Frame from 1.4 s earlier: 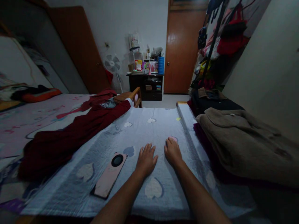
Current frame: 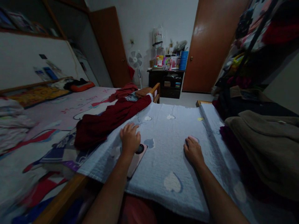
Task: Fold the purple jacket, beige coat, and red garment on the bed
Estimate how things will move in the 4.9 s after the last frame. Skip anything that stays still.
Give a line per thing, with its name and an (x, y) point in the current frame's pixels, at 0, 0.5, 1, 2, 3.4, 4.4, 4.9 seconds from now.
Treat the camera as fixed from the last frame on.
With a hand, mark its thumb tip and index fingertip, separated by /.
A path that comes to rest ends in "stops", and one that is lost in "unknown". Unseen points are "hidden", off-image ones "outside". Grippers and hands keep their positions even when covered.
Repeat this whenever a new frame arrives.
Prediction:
dark red long-sleeved garment: (110, 118) (112, 115) (123, 117) (140, 127) (160, 126) (176, 148) (175, 148)
left hand: (139, 132)/(140, 127) (110, 127)/(112, 122) (149, 120)/(153, 119) (134, 121)/(132, 117) unknown
right hand: (186, 144)/(185, 140) (186, 145)/(185, 140) (186, 145)/(185, 140) (186, 145)/(185, 140) (182, 152)/(181, 141) (209, 143)/(211, 137) (195, 155)/(201, 138)

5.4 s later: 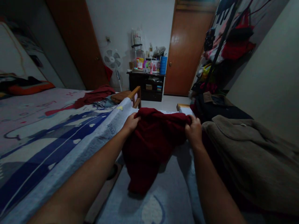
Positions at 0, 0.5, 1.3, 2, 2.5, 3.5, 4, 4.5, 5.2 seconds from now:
dark red long-sleeved garment: (154, 140) (151, 139) (147, 147) (148, 145) (145, 142) (155, 148) (153, 149) (153, 150) (150, 150)
left hand: (142, 117)/(143, 114) (141, 130)/(142, 128) (120, 126)/(121, 123) (131, 139)/(128, 126) (157, 172)/(165, 164) (123, 148)/(130, 142) (126, 151)/(129, 148) (110, 169)/(114, 157) (128, 188)/(138, 179)
right hand: (188, 124)/(187, 115) (157, 141)/(161, 129) (180, 142)/(178, 133) (181, 146)/(179, 146) (186, 118)/(183, 115) (167, 158)/(167, 150) (168, 159)/(169, 150) (162, 198)/(162, 183) (176, 184)/(170, 183)

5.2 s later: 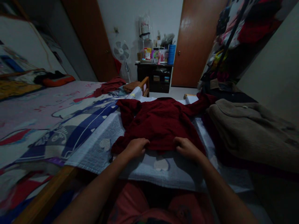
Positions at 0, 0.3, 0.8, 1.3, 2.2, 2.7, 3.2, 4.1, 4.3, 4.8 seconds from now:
dark red long-sleeved garment: (159, 124) (160, 128) (160, 127) (160, 129) (161, 128) (161, 128) (162, 130) (162, 130) (162, 132) (163, 132)
left hand: (143, 149)/(150, 145) (151, 155)/(155, 157) (151, 135)/(153, 135) (149, 148)/(154, 142) (155, 161)/(155, 155) (162, 166)/(162, 164) (155, 171)/(157, 171) (160, 167)/(162, 167) (158, 168)/(163, 166) (146, 160)/(150, 157)
right hand: (179, 148)/(174, 148) (173, 161)/(171, 152) (179, 137)/(174, 137) (163, 168)/(160, 158) (165, 157)/(160, 156) (167, 154)/(163, 153) (165, 167)/(159, 166) (204, 149)/(197, 149) (208, 158)/(206, 161) (200, 163)/(193, 160)

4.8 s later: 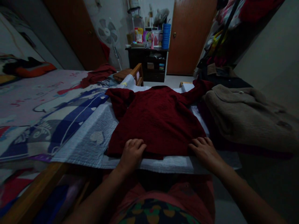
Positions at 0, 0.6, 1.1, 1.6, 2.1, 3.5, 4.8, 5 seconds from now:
left hand: (141, 149)/(146, 147) (156, 157)/(162, 153) (152, 151)/(158, 148) (152, 146)/(158, 143) (157, 149)/(161, 144) (155, 158)/(161, 155) (161, 146)/(162, 146) (156, 142)/(158, 132)
right hand: (195, 149)/(188, 147) (202, 143)/(194, 140) (208, 148)/(205, 141) (214, 149)/(215, 143) (197, 149)/(197, 145) (211, 158)/(211, 163) (193, 140)/(192, 140) (174, 132)/(173, 124)

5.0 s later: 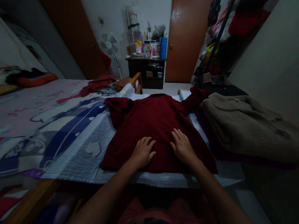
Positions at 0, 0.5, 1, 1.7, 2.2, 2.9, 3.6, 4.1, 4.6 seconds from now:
dark red long-sleeved garment: (157, 131) (152, 133) (153, 133) (157, 134) (157, 136) (154, 137) (154, 135) (153, 134) (153, 132)
left hand: (154, 152)/(156, 142) (124, 128)/(122, 122) (126, 122)/(123, 115) (147, 123)/(149, 118) (159, 128)/(155, 122) (161, 127)/(158, 119) (161, 128)/(158, 120) (161, 128)/(158, 120) (159, 122)/(158, 118)
right hand: (172, 142)/(171, 133) (175, 132)/(173, 134) (165, 125)/(165, 120) unknown

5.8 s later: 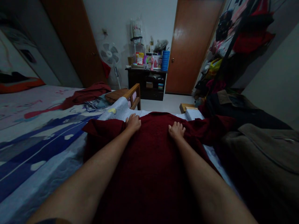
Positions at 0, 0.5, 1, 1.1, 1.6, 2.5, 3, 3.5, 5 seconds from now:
dark red long-sleeved garment: (152, 165) (152, 162) (153, 162) (153, 161) (153, 161) (154, 158) (155, 157) (154, 158) (156, 160)
left hand: (140, 120)/(140, 119) (139, 121)/(134, 122) (143, 127)/(144, 124) (146, 127)/(147, 127) (137, 117)/(139, 117) (155, 123)/(148, 117) (155, 124)/(148, 117) (155, 123)/(148, 117) (161, 128)/(151, 118)
right hand: (170, 125)/(174, 123) (170, 129)/(175, 125) (170, 129)/(175, 125) (170, 129)/(175, 125) (171, 129)/(175, 125) (170, 129)/(175, 125) (173, 118)/(173, 118) (174, 120)/(174, 119) (190, 124)/(193, 118)

